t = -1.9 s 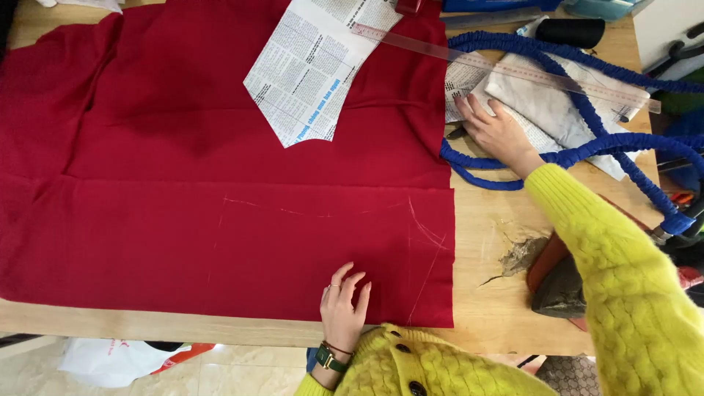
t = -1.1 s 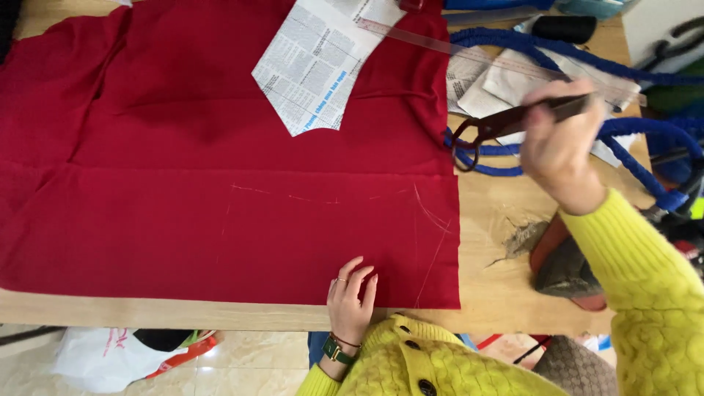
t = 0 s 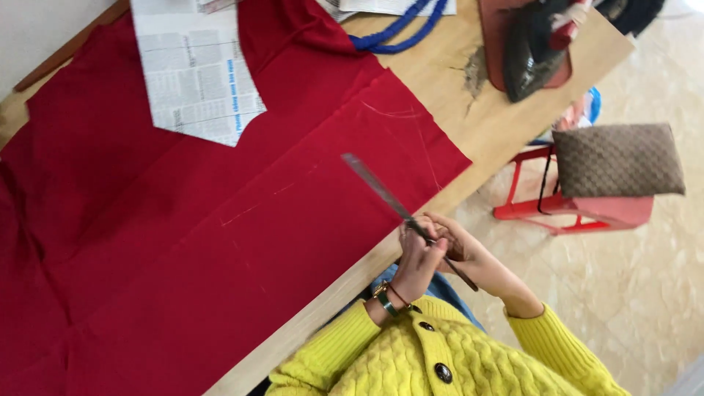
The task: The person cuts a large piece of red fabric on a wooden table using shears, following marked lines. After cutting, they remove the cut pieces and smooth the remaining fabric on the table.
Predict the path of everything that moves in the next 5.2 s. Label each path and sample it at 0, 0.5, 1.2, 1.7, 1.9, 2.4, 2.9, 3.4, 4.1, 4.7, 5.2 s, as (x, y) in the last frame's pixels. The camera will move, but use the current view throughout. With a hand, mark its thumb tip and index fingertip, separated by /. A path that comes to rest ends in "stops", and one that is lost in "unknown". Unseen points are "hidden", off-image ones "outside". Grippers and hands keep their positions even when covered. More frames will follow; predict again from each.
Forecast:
large dark tailor's shears: (411, 223) (501, 263) (465, 241) (457, 227) (455, 225) (454, 224) (454, 223) (455, 223) (454, 214) stops
left hand: (445, 240)/(434, 238) (438, 242)/(431, 212) (438, 229)/(439, 195) stops
right hand: (427, 264)/(425, 207) (512, 276)/(493, 256) (473, 263)/(466, 243) (458, 246)/(459, 228) (457, 242)/(458, 225) (456, 243)/(454, 227) (454, 241)/(455, 224) (454, 240)/(455, 223) (455, 227)/(450, 215) (451, 221)/(449, 222) (448, 226)/(450, 225)

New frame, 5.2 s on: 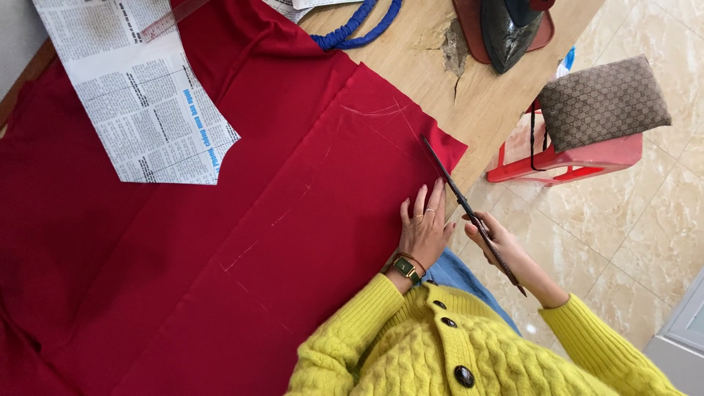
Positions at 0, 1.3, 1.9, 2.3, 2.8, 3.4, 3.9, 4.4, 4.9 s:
large dark tailor's shears: (469, 210) (457, 196) (451, 184) (450, 183) (452, 185) (449, 180) (455, 183) (491, 206) (491, 177)
left hand: (450, 223)/(444, 187) (448, 226)/(442, 191) (450, 225)/(443, 191) (449, 225)/(443, 190) (448, 226)/(442, 191) (449, 226)/(443, 191) (451, 224)/(445, 190) (456, 222)/(451, 192) (460, 227)/(449, 215)
right hand: (464, 224)/(464, 220) (453, 203)/(450, 208) (448, 188)/(443, 193) (446, 187)/(442, 190) (448, 189)/(445, 191) (442, 182)/(440, 187) (449, 183)/(449, 193) (498, 209)/(487, 220) (508, 189)/(483, 189)

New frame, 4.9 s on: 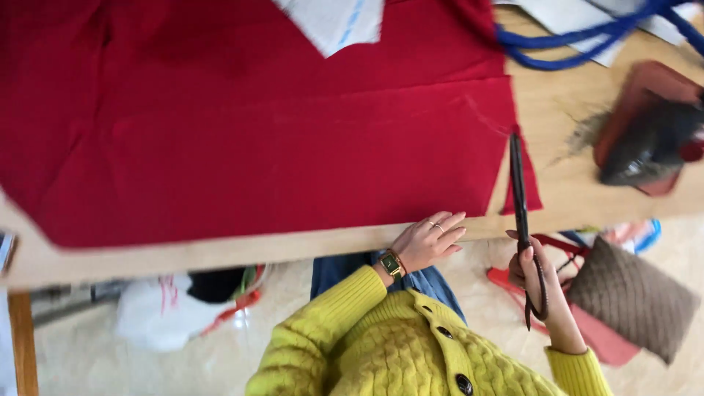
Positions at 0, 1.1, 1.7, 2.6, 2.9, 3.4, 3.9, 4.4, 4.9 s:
large dark tailor's shears: (523, 229) (263, 273) (259, 300) (258, 283) (253, 275) (247, 262) (250, 249) (247, 224) (246, 206)
left hand: (462, 244)/(463, 229) (227, 251)/(231, 242) (231, 258)/(247, 253) (228, 229)/(255, 223) (228, 228)/(256, 223) (227, 226)/(255, 223) (224, 223)/(252, 224) (216, 221)/(242, 222) (207, 216)/(233, 218)
right hand: (528, 246)/(507, 233) (251, 297)/(262, 269) (253, 319)/(250, 324) (246, 297)/(264, 276) (238, 285)/(260, 266) (236, 266)/(240, 269) (243, 254)/(243, 258) (242, 225)/(240, 240) (242, 204)/(241, 223)

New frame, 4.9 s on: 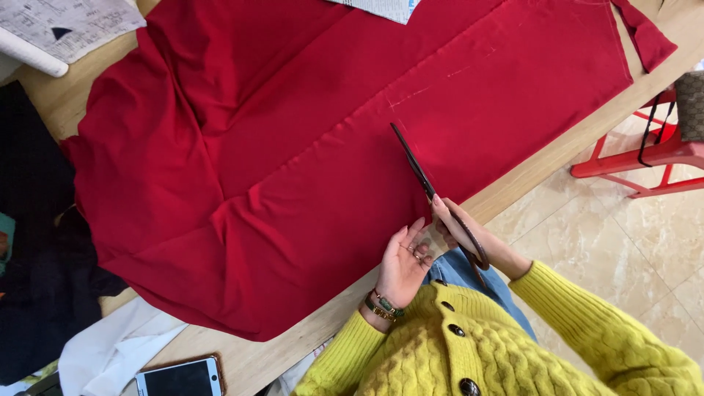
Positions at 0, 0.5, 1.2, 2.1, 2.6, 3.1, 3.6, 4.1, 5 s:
large dark tailor's shears: (435, 198) (428, 190) (418, 174) (506, 224) (671, 214) outside outside outside outside
left hand: (406, 228)/(421, 219) (394, 230)/(412, 222) (391, 229)/(408, 220) (359, 227)/(369, 206) (559, 161)/(559, 155) (651, 110)/(656, 105) (666, 37)/(650, 30) (666, 15)/(651, 5) (669, 7)/outside
right hand: (436, 196)/(433, 219) (429, 185)/(425, 210) (413, 169)/(413, 191) (519, 226)/(490, 241) (696, 215)/(636, 222) outside outside outside outside

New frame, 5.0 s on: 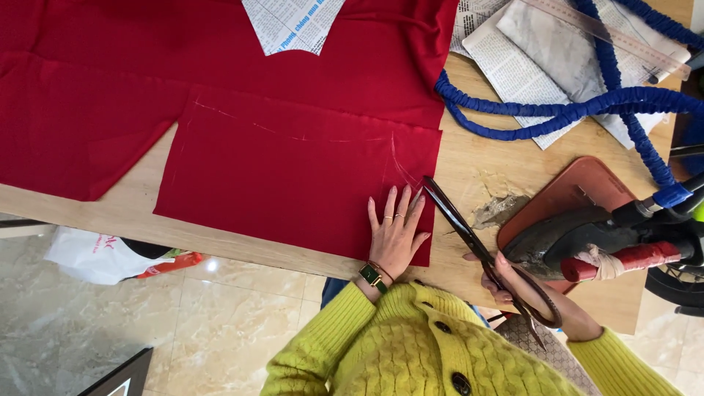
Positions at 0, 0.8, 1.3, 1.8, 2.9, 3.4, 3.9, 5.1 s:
large dark tailor's shears: (485, 256) (488, 264) (479, 257) (487, 259) (472, 243) (469, 241) (459, 240) (435, 237)
left hand: (427, 233)/(423, 197) (430, 229)/(416, 193) (424, 230)/(417, 202) (429, 225)/(418, 198) (431, 229)/(415, 195) (430, 230)/(416, 194) (429, 231)/(413, 194) (416, 231)/(399, 192)
right hand: (496, 253)/(463, 255) (497, 267)/(502, 302) (488, 254)/(489, 289) (496, 260)/(496, 291) (478, 257)/(465, 229) (465, 249)/(456, 229) (464, 246)/(448, 230) (436, 239)/(423, 245)

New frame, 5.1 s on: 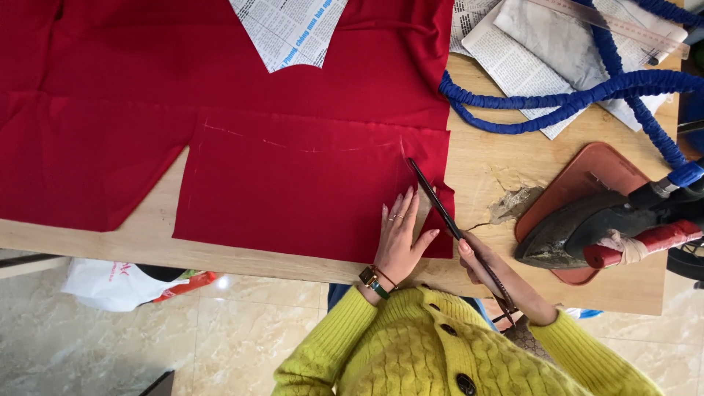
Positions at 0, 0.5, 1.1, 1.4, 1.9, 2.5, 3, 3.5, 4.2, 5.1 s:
large dark tailor's shears: (459, 235) (445, 234) (426, 224) (423, 224) (417, 216) (416, 217) (416, 213) (446, 204) (504, 144) (489, 114)
left hand: (438, 231)/(417, 193) (428, 232)/(413, 192) (408, 225)/(401, 191) (403, 226)/(399, 192) (399, 229)/(398, 192) (400, 230)/(398, 193) (400, 229)/(398, 193) (413, 228)/(412, 194) (437, 193)/(412, 156) (440, 193)/(417, 155)
right hand: (461, 238)/(447, 244) (442, 240)/(430, 242) (422, 233)/(414, 231) (420, 233)/(413, 229) (410, 220)/(408, 219) (416, 220)/(404, 227) (412, 215)/(404, 223) (440, 208)/(450, 233) (511, 145)/(525, 160) (498, 126)/(475, 131)

